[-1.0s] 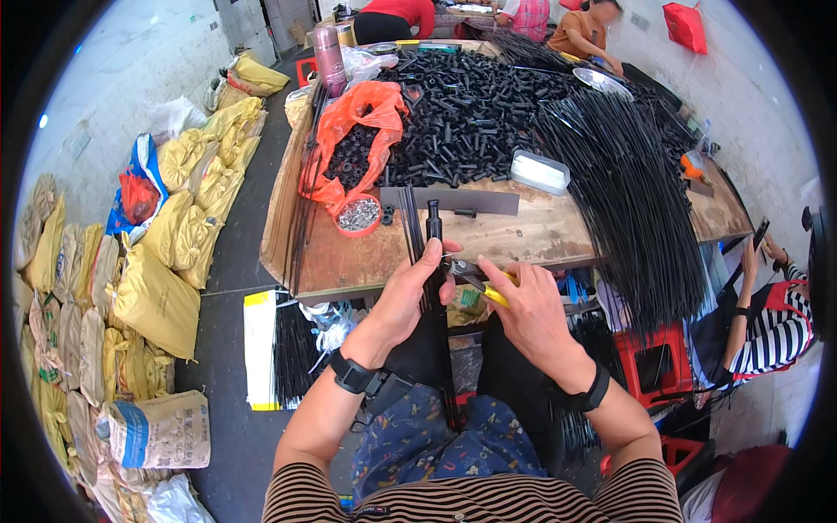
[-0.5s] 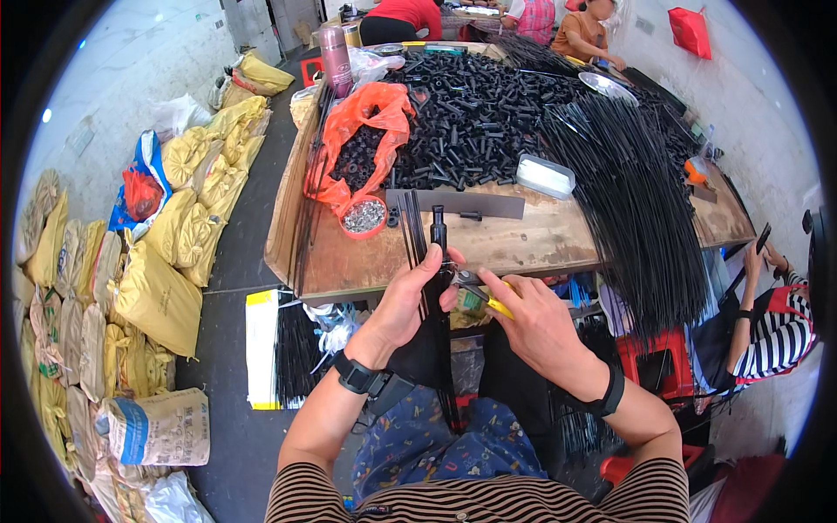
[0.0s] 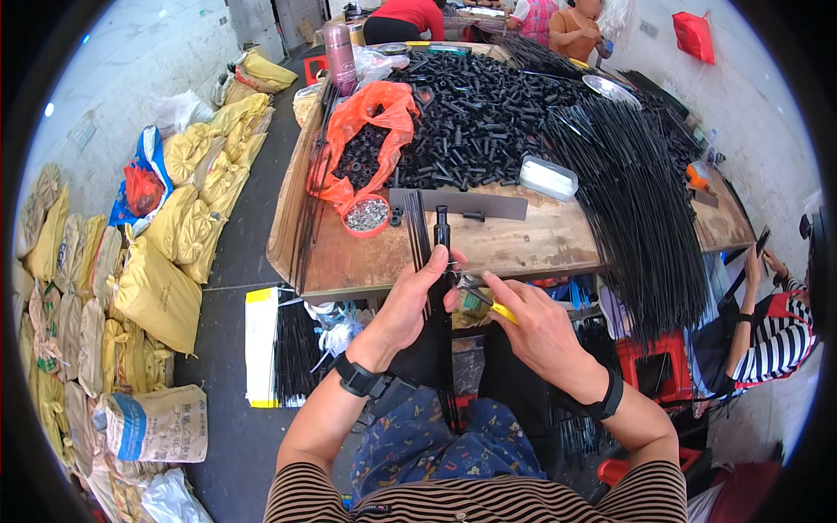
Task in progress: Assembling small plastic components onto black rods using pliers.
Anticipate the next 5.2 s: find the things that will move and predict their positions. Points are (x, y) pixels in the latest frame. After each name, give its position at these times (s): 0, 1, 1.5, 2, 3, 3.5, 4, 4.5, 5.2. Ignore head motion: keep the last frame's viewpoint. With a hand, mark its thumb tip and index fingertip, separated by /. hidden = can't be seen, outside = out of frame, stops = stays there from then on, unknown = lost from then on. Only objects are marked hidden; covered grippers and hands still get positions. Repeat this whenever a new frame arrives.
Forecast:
yellow-handled pliers: (497, 307) (505, 299) (493, 339) (494, 302) (493, 296) (498, 324) (503, 321) (509, 323) (508, 331)
left hand: (439, 247)/(463, 262) (451, 249)/(473, 265) (441, 242)/(467, 265) (431, 259)/(455, 272) (434, 256)/(452, 276) (448, 264)/(467, 282) (453, 267)/(472, 284) stops
right hand: (500, 316)/(492, 274) (506, 311)/(500, 275) (478, 359)/(477, 361) (508, 323)/(507, 284) (516, 327)/(516, 281) (518, 325)/(496, 347) (524, 316)/(502, 337) (531, 315)/(504, 336) (521, 334)/(506, 359)

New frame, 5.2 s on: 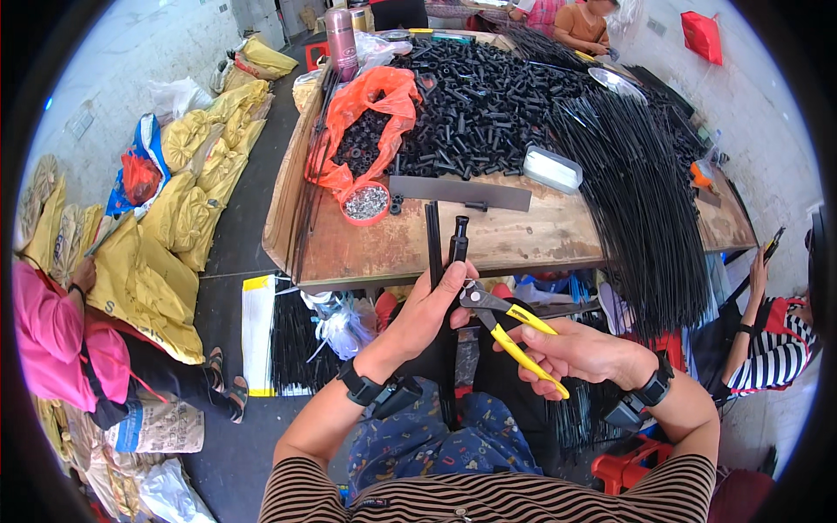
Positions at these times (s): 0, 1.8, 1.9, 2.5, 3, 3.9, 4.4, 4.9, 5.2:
yellow-handled pliers: (509, 326) (488, 329) (487, 330) (491, 318) (499, 311) (480, 332) (498, 296) (481, 320) (497, 307)
black rod bundle with plastic sleeve: (446, 310) (442, 310) (441, 311) (441, 310) (434, 312) (430, 307) (429, 307) (425, 307) (422, 309)
left hand: (460, 263)/(476, 283) (455, 265)/(472, 282) (456, 266)/(472, 284) (458, 263)/(465, 278) (437, 261)/(462, 276) (434, 259)/(454, 273) (439, 246)/(450, 274) (428, 243)/(456, 272) (422, 243)/(453, 269)
right hand: (522, 329)/(506, 354) (488, 341)/(473, 331) (485, 342)/(470, 331) (501, 334)/(489, 315) (510, 323)/(489, 317) (473, 379)/(468, 355) (526, 327)/(533, 269) (496, 369)/(495, 326) (522, 338)/(514, 301)

